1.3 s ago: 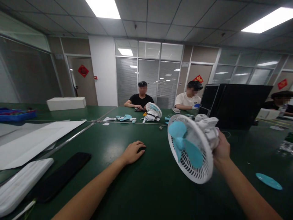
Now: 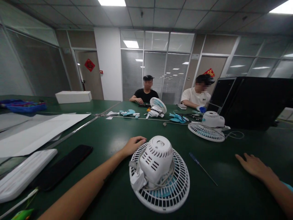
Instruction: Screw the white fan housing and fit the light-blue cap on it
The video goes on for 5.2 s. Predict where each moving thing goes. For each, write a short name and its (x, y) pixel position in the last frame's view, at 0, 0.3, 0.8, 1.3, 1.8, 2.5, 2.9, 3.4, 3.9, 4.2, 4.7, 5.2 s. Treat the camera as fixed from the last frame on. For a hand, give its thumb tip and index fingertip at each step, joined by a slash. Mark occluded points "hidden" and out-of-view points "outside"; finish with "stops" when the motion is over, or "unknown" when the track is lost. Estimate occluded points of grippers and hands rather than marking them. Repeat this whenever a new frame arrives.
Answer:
small metal screw: (270, 172) (270, 172) (270, 172) hidden hidden hidden hidden hidden (161, 131) hidden hidden hidden
left hand: (146, 140)/(148, 141) (146, 140)/(148, 142) (145, 140)/(147, 142) (145, 140)/(147, 142) (146, 141)/(147, 143) (146, 140)/(148, 143) (143, 127)/(149, 127) (176, 163)/(178, 136) (174, 159)/(165, 125) (174, 163)/(164, 127) stops
right hand: (234, 152)/(238, 151) (216, 156)/(217, 151) (220, 145)/(214, 143) (215, 158)/(213, 158) (216, 158)/(215, 158) (209, 153)/(208, 153) (211, 153)/(212, 152) (210, 151)/(210, 148) (166, 131)/(168, 130) (163, 143)/(161, 146) (162, 151)/(158, 155) (186, 141)/(194, 148)

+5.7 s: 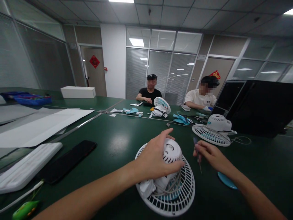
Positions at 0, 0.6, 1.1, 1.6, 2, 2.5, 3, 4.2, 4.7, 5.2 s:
screwdriver with translucent blue handle: (198, 153) hidden (178, 127) (183, 128) hidden hidden hidden (194, 134) (190, 133) (187, 133)
left hand: (183, 165)/(173, 130) (184, 165)/(181, 129) (182, 162)/(182, 138) (178, 148)/(185, 152) (178, 149)/(188, 147) (178, 147)/(171, 152) (177, 148)/(170, 154) (175, 147)/(173, 154) (175, 146)/(176, 155) (174, 145)/(176, 155)
right hand: (191, 146)/(193, 152) (178, 118)/(175, 111) (172, 127)/(171, 121) (171, 128)/(173, 108) (178, 124)/(178, 111) (181, 124)/(179, 109) (185, 122)/(183, 113) (190, 119)/(191, 117) (186, 120)/(185, 105) (183, 121)/(188, 115)

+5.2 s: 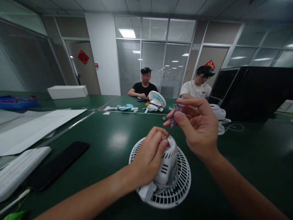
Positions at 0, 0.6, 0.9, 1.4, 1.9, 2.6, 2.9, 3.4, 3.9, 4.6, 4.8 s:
screwdriver with translucent blue handle: (173, 125) (175, 127) (171, 127) (170, 128) (171, 129) (174, 129) (182, 121) (190, 140) (193, 164) stops
round light-blue cap: (226, 166) (226, 166) (226, 166) (226, 166) (226, 166) (226, 166) (226, 166) (226, 166) (217, 166) (210, 149) (193, 139)
left hand: (166, 139)/(169, 150) (168, 141)/(169, 150) (167, 141)/(175, 150) (164, 146)/(171, 136) (162, 144)/(168, 134) (163, 145)/(169, 138) (162, 147)/(170, 137) (160, 145)/(170, 136) (159, 145)/(170, 138) (176, 159)/(168, 129) (176, 161)/(167, 126)
right hand: (172, 112)/(179, 105) (170, 118)/(176, 103) (171, 116)/(171, 101) (167, 121)/(172, 106) (173, 117)/(169, 104) (175, 116)/(169, 103) (186, 107)/(185, 99) (200, 144)/(202, 144) (204, 163)/(203, 149) (212, 154)/(207, 142) (197, 144)/(191, 133)

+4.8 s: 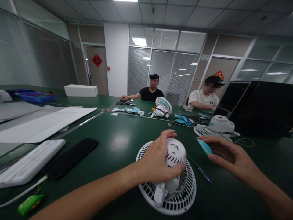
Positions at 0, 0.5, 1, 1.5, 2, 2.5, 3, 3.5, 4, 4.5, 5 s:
round light-blue cap: (205, 147) (176, 147) (176, 146) (174, 145) (175, 147) (177, 147) (177, 147) (178, 149) (178, 148) (178, 148) (175, 145)
left hand: (184, 167)/(176, 133) (185, 167)/(175, 129) (184, 168)/(177, 131) (183, 153)/(178, 138) (183, 151)/(178, 143) (179, 147)/(186, 141) (179, 150)/(186, 138) (173, 148)/(188, 142) (176, 146)/(186, 138) (172, 142)/(184, 131) (181, 152)/(179, 129)
right hand: (205, 154)/(199, 142) (177, 155)/(170, 140) (175, 158)/(173, 146) (173, 141)/(182, 148) (175, 161)/(175, 144) (176, 161)/(175, 143) (175, 162)/(175, 143) (175, 162)/(175, 143) (175, 162)/(175, 143) (175, 162)/(175, 143) (176, 158)/(173, 141)

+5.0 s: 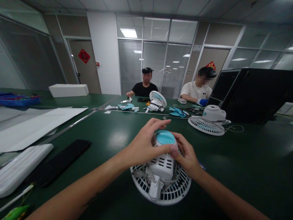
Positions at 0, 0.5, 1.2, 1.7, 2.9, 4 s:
white fan with light-blue blades: (162, 166) (162, 167) (162, 167) (162, 166) (162, 167) (168, 188)
round light-blue cap: (165, 138) (165, 139) (165, 140) (166, 138) (165, 139) (177, 160)
left hand: (173, 145)/(172, 122) (170, 145)/(169, 122) (170, 147)/(175, 124) (170, 144)/(169, 122) (160, 135)/(168, 137) (147, 143)/(147, 140)
right hand: (170, 151)/(166, 135) (169, 152)/(167, 135) (170, 154)/(167, 135) (171, 150)/(166, 135) (168, 153)/(165, 134) (185, 198)/(167, 147)

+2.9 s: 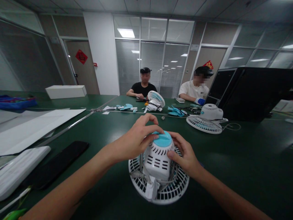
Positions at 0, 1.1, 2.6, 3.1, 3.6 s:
white fan with light-blue blades: (159, 166) (165, 187) (249, 152) (249, 153) (255, 156)
round light-blue cap: (162, 139) (174, 159) (261, 125) (254, 129) hidden
left hand: (157, 135)/(166, 137) (146, 143)/(145, 140) (146, 145)/(143, 148) stops
right hand: (166, 152)/(163, 134) (182, 196)/(165, 146) (245, 124)/(257, 127) (244, 120)/(251, 125) (255, 129)/(262, 131)

